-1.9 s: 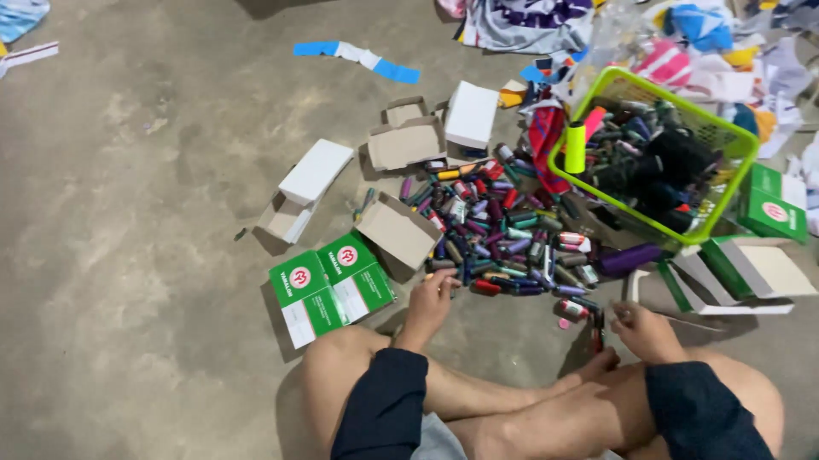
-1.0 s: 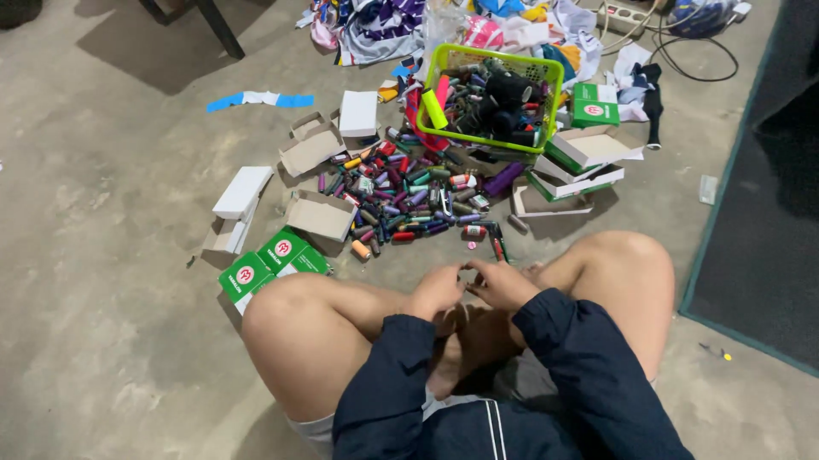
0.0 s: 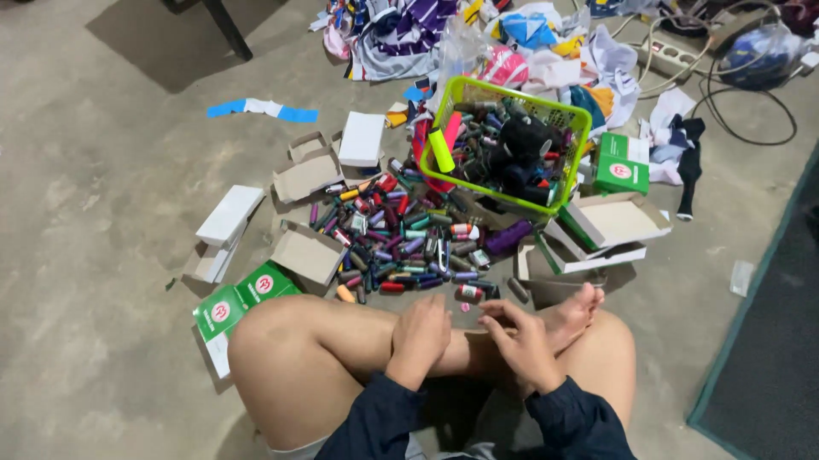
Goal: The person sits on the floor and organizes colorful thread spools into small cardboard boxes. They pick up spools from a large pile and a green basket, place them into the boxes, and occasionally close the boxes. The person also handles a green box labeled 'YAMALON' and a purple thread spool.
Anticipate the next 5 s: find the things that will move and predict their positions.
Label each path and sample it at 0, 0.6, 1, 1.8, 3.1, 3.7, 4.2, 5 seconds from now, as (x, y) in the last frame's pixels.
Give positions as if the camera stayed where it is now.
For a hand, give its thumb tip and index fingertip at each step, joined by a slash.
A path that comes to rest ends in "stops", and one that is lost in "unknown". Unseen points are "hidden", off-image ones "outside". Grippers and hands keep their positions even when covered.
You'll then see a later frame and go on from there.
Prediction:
open shallow cardboard box tray: (618, 220) (618, 220) (618, 220) (618, 220) (618, 220) (495, 234) (439, 313) (431, 295)
left hand: (449, 314)/(441, 308) (431, 319)/(427, 316) (436, 314)/(435, 310) (427, 307)/(427, 301) (460, 300)/(461, 297) (435, 287)/(436, 280) (396, 314)/(396, 302) (391, 302)/(391, 286)
right hand: (485, 318)/(479, 309) (457, 329)/(458, 324) (494, 295)/(497, 283) (462, 267)/(488, 248) (583, 239)/(597, 234) (520, 266)/(521, 262) (479, 303)/(467, 290) (458, 296)/(453, 280)

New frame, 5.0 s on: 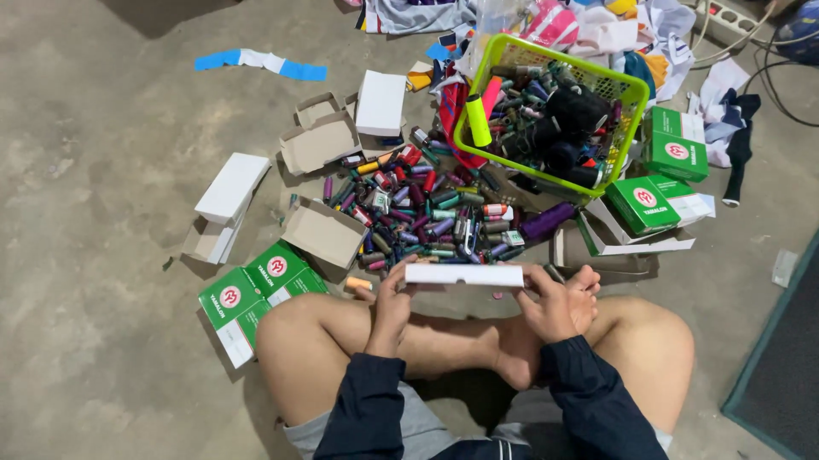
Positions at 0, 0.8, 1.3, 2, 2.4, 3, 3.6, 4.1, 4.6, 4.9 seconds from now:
open shallow cardboard box tray: (465, 275) (444, 276) (455, 289) (464, 286) (513, 229) (469, 298) (462, 284) stops
left hand: (423, 283)/(424, 266) (398, 285)/(399, 270) (410, 287)/(401, 281) (435, 280)/(427, 307) (442, 287)/(451, 289) (418, 247)/(427, 242) (423, 285)/(417, 285) (419, 286)/(412, 287) (440, 269)/(435, 269) (435, 286)/(435, 282)
right hand: (507, 283)/(503, 266) (512, 272)/(522, 248) (493, 278)/(496, 266) (506, 286)/(506, 278) (534, 262)/(535, 240) (511, 289)/(514, 287) (499, 290)/(502, 292) (496, 282)/(498, 275) stops

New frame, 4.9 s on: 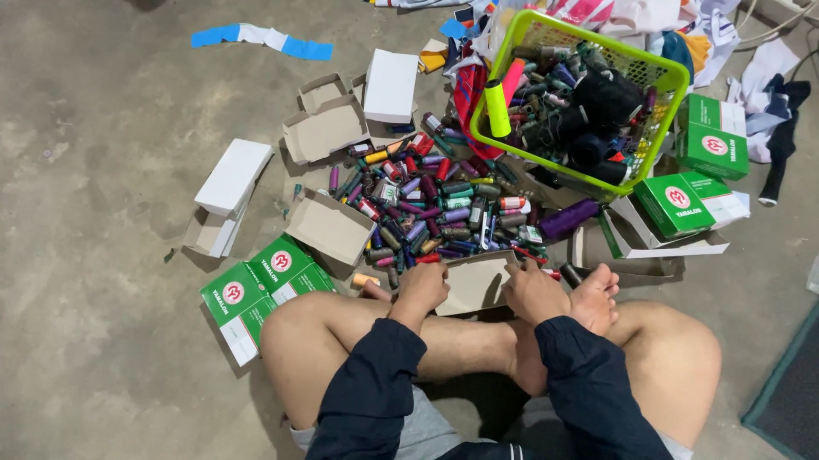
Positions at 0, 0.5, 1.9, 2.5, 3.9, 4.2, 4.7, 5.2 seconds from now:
left hand: (446, 286)/(445, 281) (453, 282)/(451, 273) (441, 243)/(446, 240) (439, 177)/(442, 176) (481, 291)/(480, 267) (482, 301)/(482, 272) (483, 289)/(483, 274) (479, 285)/(479, 268)
right hand: (506, 288)/(510, 274) (507, 282)/(518, 268) (505, 291)/(512, 281) (498, 285)/(509, 278) (493, 290)/(490, 277) (505, 285)/(502, 276) (508, 293)/(509, 282) (505, 288)/(501, 269)

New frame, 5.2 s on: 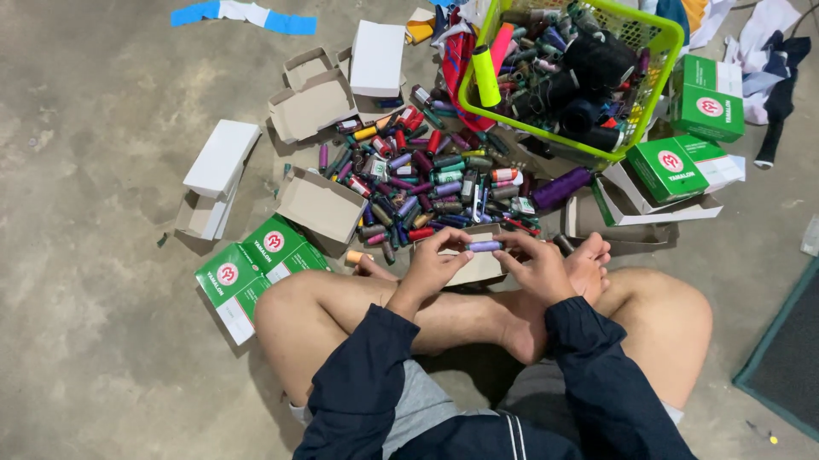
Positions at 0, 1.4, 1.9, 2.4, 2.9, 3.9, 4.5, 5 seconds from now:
lavender thread spool: (484, 247) (466, 218) (457, 214) (456, 212) (458, 213) (465, 220) (470, 222) (473, 222)
red and black thread snips: (518, 226) (509, 216) (520, 213) (511, 211) (551, 201) (484, 229) (484, 233) (498, 235)
left hand: (471, 254)/(471, 237) (449, 227)/(455, 225) (445, 223)/(443, 217) (442, 219)/(444, 212) (445, 224)/(453, 222) (453, 228)/(450, 220) (459, 234)/(459, 227) (461, 233)/(458, 229)
right hand: (497, 255)/(493, 237) (509, 235)/(516, 225) (515, 224)/(510, 216) (514, 219)/(500, 217) (537, 204)/(539, 199) (483, 226)/(492, 253) (483, 225)/(494, 259) (477, 247)/(476, 237)

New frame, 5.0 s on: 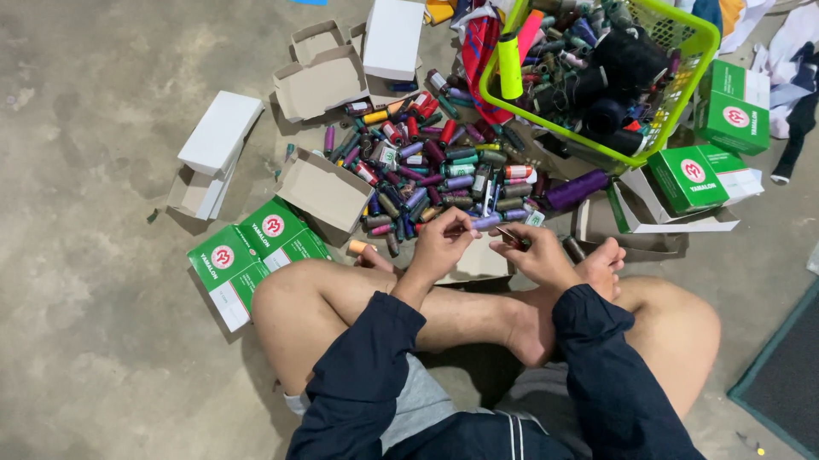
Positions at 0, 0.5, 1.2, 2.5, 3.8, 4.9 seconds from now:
right hand: (488, 249)/(488, 238) (488, 248)/(490, 241) (496, 251)/(499, 257) (498, 256)/(495, 250) (500, 225)/(508, 255) (498, 225)/(510, 255)

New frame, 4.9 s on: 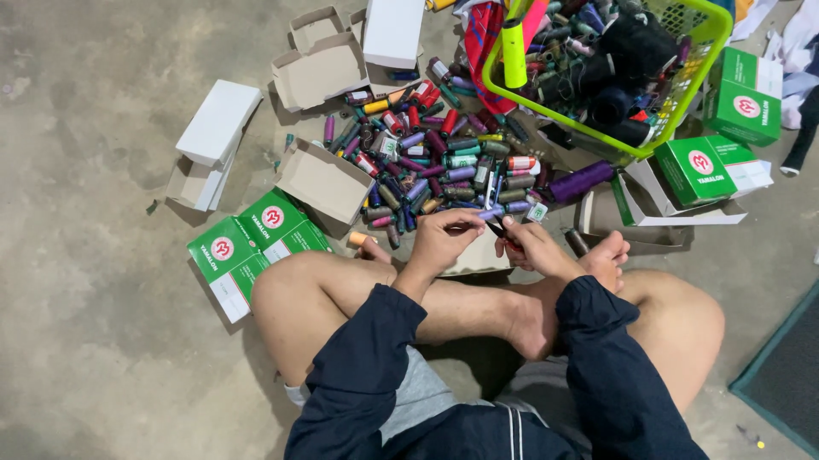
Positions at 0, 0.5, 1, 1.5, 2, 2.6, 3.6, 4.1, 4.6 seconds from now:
lavender thread spool: (486, 215) (484, 219) (485, 221) (485, 223) (485, 224) (486, 211) (496, 221) (457, 246) (428, 243)
red and black thread snips: (503, 231) (507, 230) (507, 228) (504, 228) (504, 226) (533, 200) (546, 186) stops
left hand: (481, 230)/(484, 220) (476, 231)/(486, 230) (475, 229)/(485, 235) (477, 228)/(486, 237) (477, 229)/(485, 238) (473, 222)/(480, 221) (479, 234)/(482, 214) (422, 202)/(422, 179) (423, 183)/(420, 174)
right hand: (501, 216)/(513, 246) (505, 213)/(510, 246) (506, 211)/(506, 252) (501, 216)/(508, 252) (505, 212)/(508, 252) (540, 197)/(544, 195) (499, 225)/(493, 211) (456, 246)/(458, 239) (433, 242)/(432, 230)

